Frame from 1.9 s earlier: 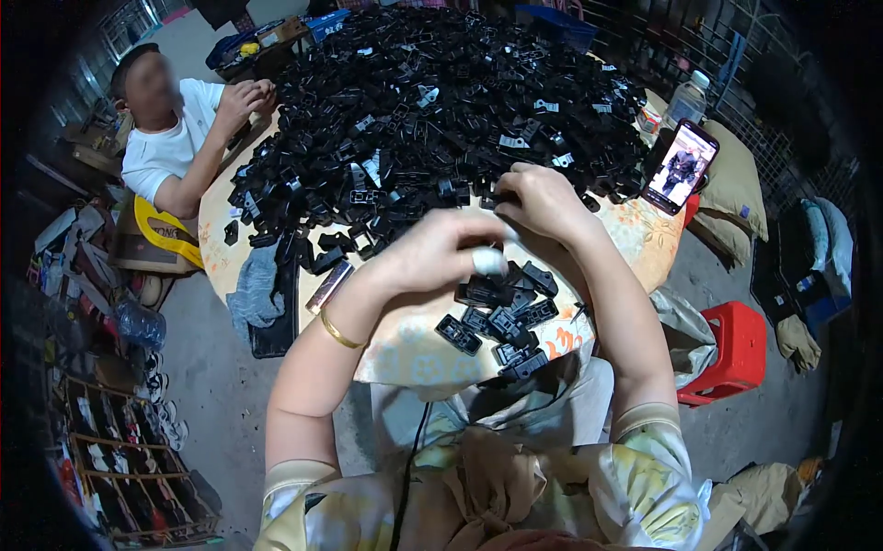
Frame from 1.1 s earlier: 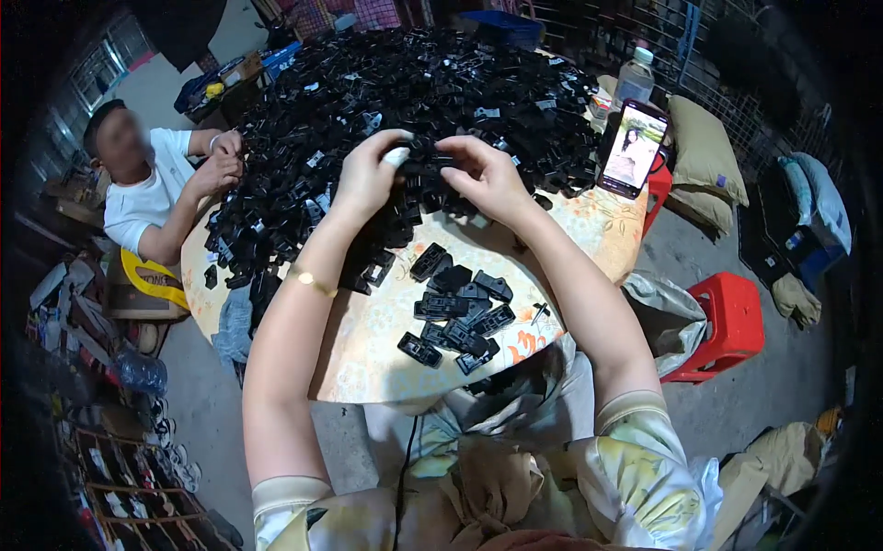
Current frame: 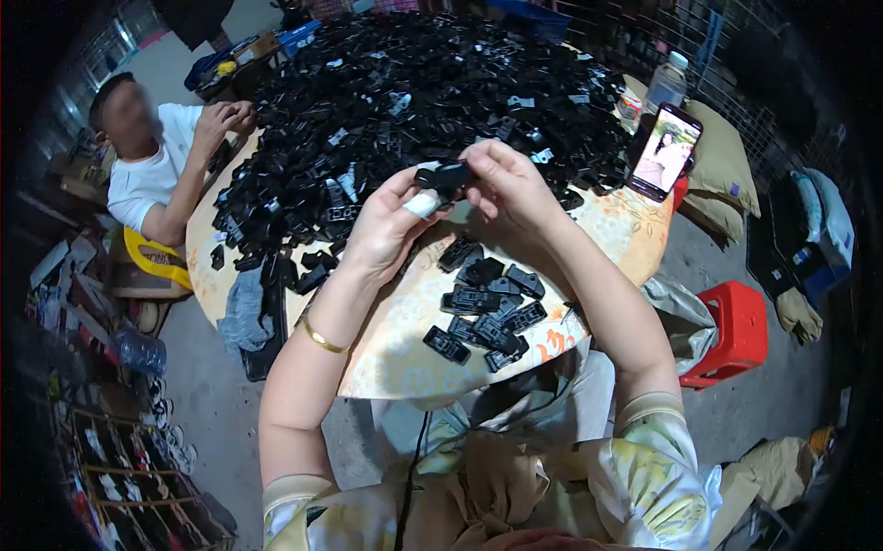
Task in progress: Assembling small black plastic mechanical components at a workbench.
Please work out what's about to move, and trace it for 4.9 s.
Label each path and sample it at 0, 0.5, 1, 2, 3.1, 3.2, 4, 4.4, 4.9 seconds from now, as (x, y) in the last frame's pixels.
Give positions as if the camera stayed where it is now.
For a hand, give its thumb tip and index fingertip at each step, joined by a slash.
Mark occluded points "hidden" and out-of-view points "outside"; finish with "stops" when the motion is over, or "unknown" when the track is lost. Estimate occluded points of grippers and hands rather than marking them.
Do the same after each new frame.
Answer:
black plastic buckle: (443, 178) (434, 180) (422, 193) hidden hidden hidden hidden hidden hidden
black plastic buckle: hidden hidden hidden hidden (470, 147) (469, 138) (441, 176) (432, 172) (433, 164)
left hand: (435, 193)/(440, 170) (434, 197)/(427, 166) (425, 192)/(409, 150) (458, 175)/(468, 155) (463, 162)/(466, 146) (465, 155)/(463, 143) (427, 179)/(432, 164) (421, 181)/(429, 170) (430, 180)/(434, 168)
right hand: (469, 156)/(461, 164) (452, 168)/(449, 179) (479, 140)/(472, 133) (494, 176)/(483, 151) (499, 128)/(512, 101) (501, 127)/(512, 100) (455, 187)/(445, 151) (451, 191)/(438, 158) (455, 186)/(445, 166)

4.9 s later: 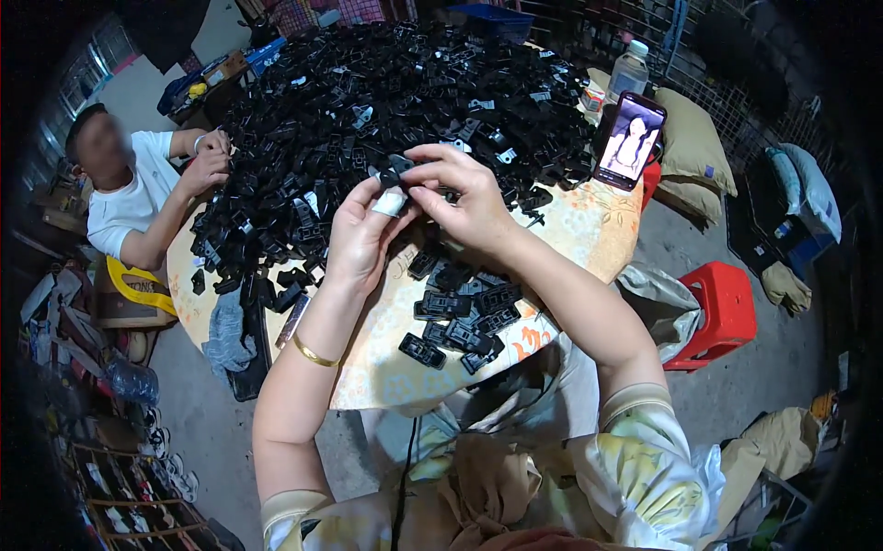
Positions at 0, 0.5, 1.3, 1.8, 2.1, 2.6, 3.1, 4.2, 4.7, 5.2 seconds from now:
black plastic buckle: (395, 174) (393, 180) (416, 216) (456, 291) hidden hidden hidden hidden hidden hidden
black plastic buckle: hidden hidden hidden hidden hidden hidden (411, 175) (396, 185) (393, 188) (391, 192)
left hand: (393, 190)/(396, 177) (392, 190)/(389, 171) (433, 233)/(429, 204) (457, 314)/(470, 278) (439, 235)/(438, 217) (397, 151)/(408, 133) (409, 198)/(403, 175) (397, 202)/(391, 172) (389, 190)/(380, 163) (398, 198)/(393, 166)
right hand: (417, 193)/(406, 175) (415, 196)/(404, 160) (477, 127)/(471, 124) (454, 214)/(455, 187) (458, 197)/(464, 187) (445, 168)/(459, 163) (420, 179)/(415, 158) (414, 180)/(415, 185) (420, 169)/(410, 162) (407, 209)/(394, 183)

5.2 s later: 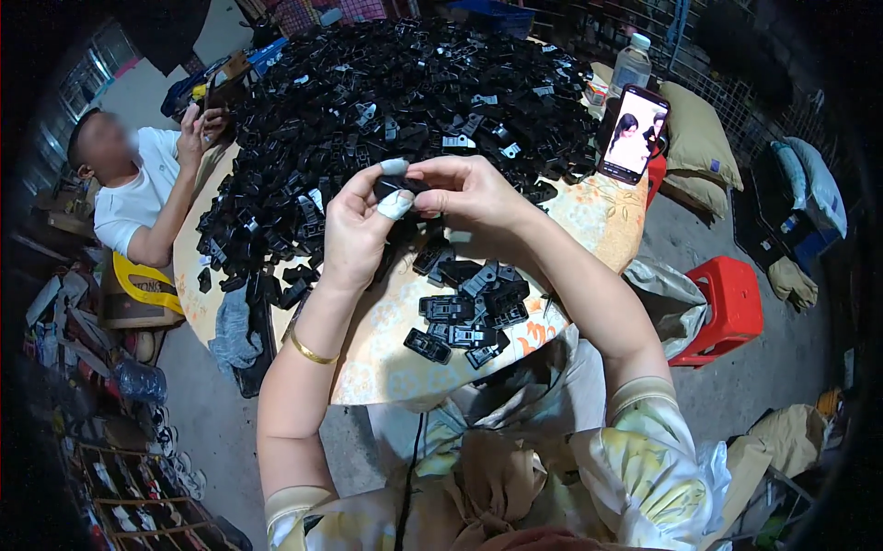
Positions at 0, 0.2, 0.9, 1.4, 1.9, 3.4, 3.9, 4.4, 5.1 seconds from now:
black plastic buckle: (400, 186) (382, 182) (422, 287) (422, 287) (422, 287) (422, 287) (422, 287) (422, 287) hidden
black plastic buckle: hidden hidden hidden hidden hidden (386, 194) (399, 192) (410, 192) (444, 272)
left hand: (407, 192)/(402, 161) (398, 186)/(392, 155) (421, 226)/(428, 207) (376, 174)/(383, 162) (338, 133)/(349, 108) (397, 208)/(394, 188) (395, 207)/(394, 180) (415, 206)/(400, 174) (432, 304)/(440, 268)
right hand: (416, 203)/(403, 178) (451, 145)/(441, 143) (451, 211)/(453, 200) (460, 182)/(465, 175) (462, 168)/(471, 159) (426, 176)/(421, 169) (418, 183)/(404, 177) (422, 184)/(425, 185) (429, 211)/(421, 191)

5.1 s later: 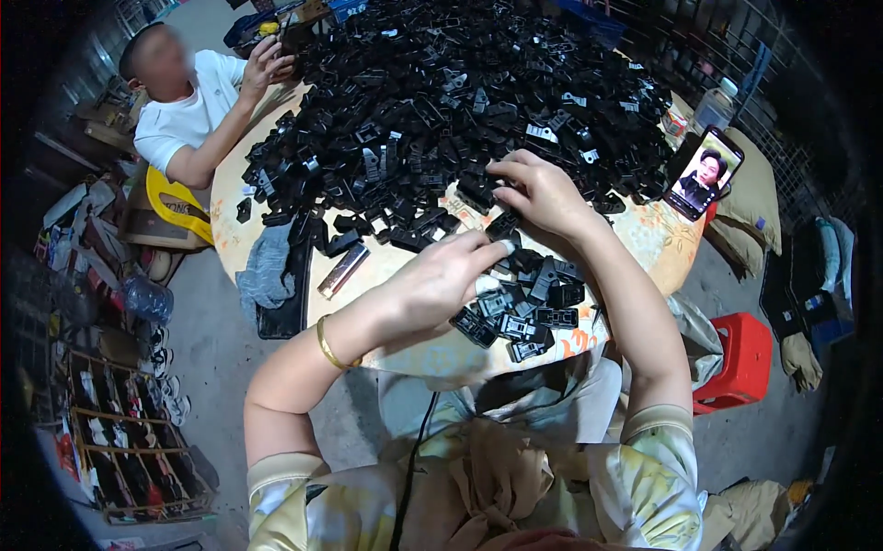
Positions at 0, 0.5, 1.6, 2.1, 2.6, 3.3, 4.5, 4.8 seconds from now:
black plastic buckle: (499, 256) (475, 265) (475, 265) (475, 265) (475, 265) (475, 265) hidden hidden
black plastic buckle: hidden (452, 219) (492, 161) (498, 166) (487, 157) (486, 160) hidden hidden
left hand: (486, 286)/(502, 252) (428, 233)/(437, 208) (476, 165)/(475, 146) (488, 186)/(486, 156) (487, 174)/(483, 145) (480, 155)/(473, 130) (426, 167)/(431, 143) (441, 173)/(448, 142)
right hand: (499, 192)/(495, 171) (489, 196)/(487, 176) (497, 182)/(496, 138) (492, 176)/(499, 135) (502, 171)/(499, 136) (494, 176)/(502, 139) (508, 171)/(502, 142) (506, 162)/(503, 154)

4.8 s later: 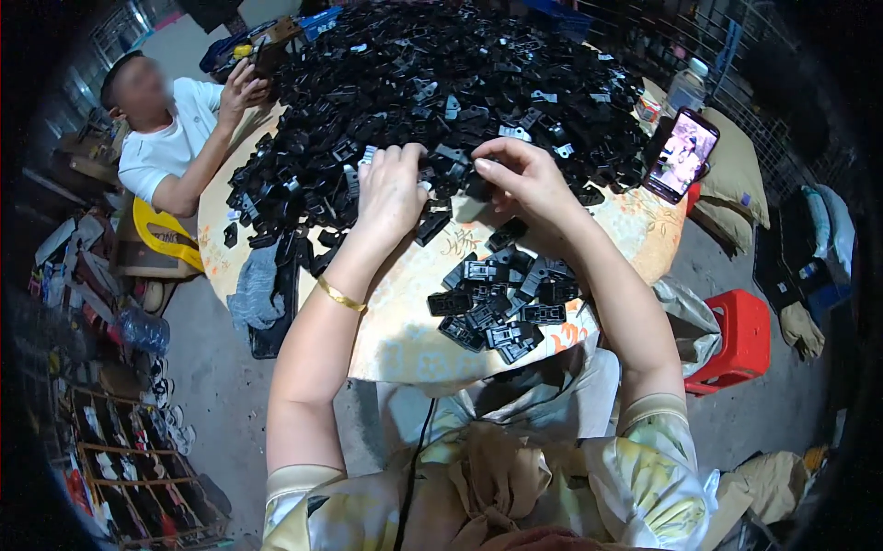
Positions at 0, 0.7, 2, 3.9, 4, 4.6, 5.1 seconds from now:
black plastic buckle: (430, 176) (457, 170) (471, 225) hidden hidden hidden hidden
left hand: (416, 184)/(419, 152) (451, 177)/(445, 148) (428, 178)/(430, 162) (440, 153)/(434, 132) (438, 149)/(428, 126) (424, 173)/(432, 148) (439, 173)/(439, 155)
right hand: (476, 166)/(473, 159) (477, 159)/(470, 167) (484, 236)/(479, 219) (463, 182)/(462, 141) (472, 177)/(472, 138) (463, 185)/(459, 164) (471, 184)/(462, 156)

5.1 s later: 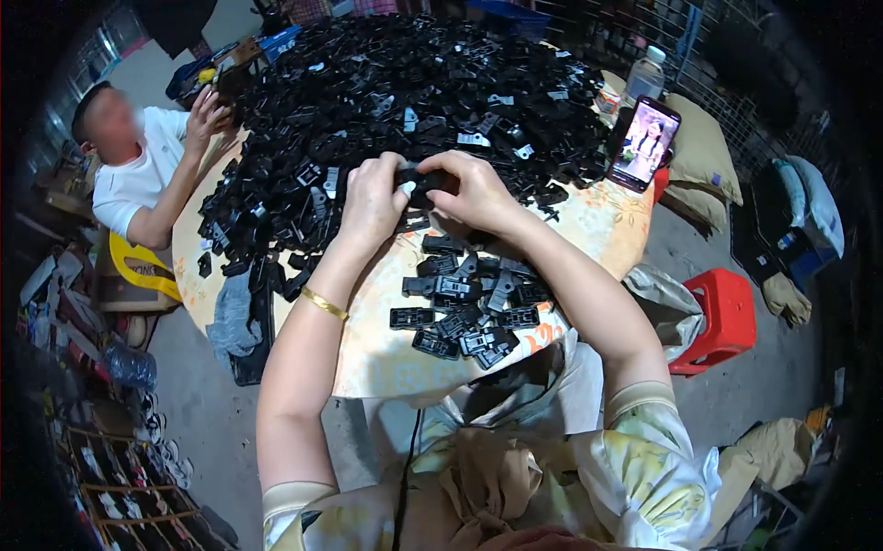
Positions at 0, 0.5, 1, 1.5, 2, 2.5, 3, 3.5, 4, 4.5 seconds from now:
black plastic buckle: (421, 179) (427, 176) (415, 179) (418, 186) (487, 234) (487, 234) (487, 234) (487, 234) (487, 234) hidden
bunch of black plastic buckles: (468, 303) (468, 303) (468, 303) (468, 303) (468, 303) (471, 318) (508, 350) (512, 371) hidden hidden
left hand: (403, 185)/(401, 168) (428, 191)/(415, 170) (428, 196)/(415, 176) (427, 206)/(424, 187) (406, 179)/(402, 159) (464, 295)/(448, 246) (523, 373)/(498, 315) (522, 411)/(528, 399) (492, 276)/(487, 240) (490, 303)/(491, 267)
right hand: (434, 194)/(423, 167) (446, 185)/(430, 143) (437, 181)/(425, 166) (440, 185)/(422, 167) (466, 161)/(454, 141) (482, 356)/(477, 287) (517, 393)/(513, 354) (545, 406)/(542, 398) (482, 353)/(506, 264) (482, 344)/(488, 287)

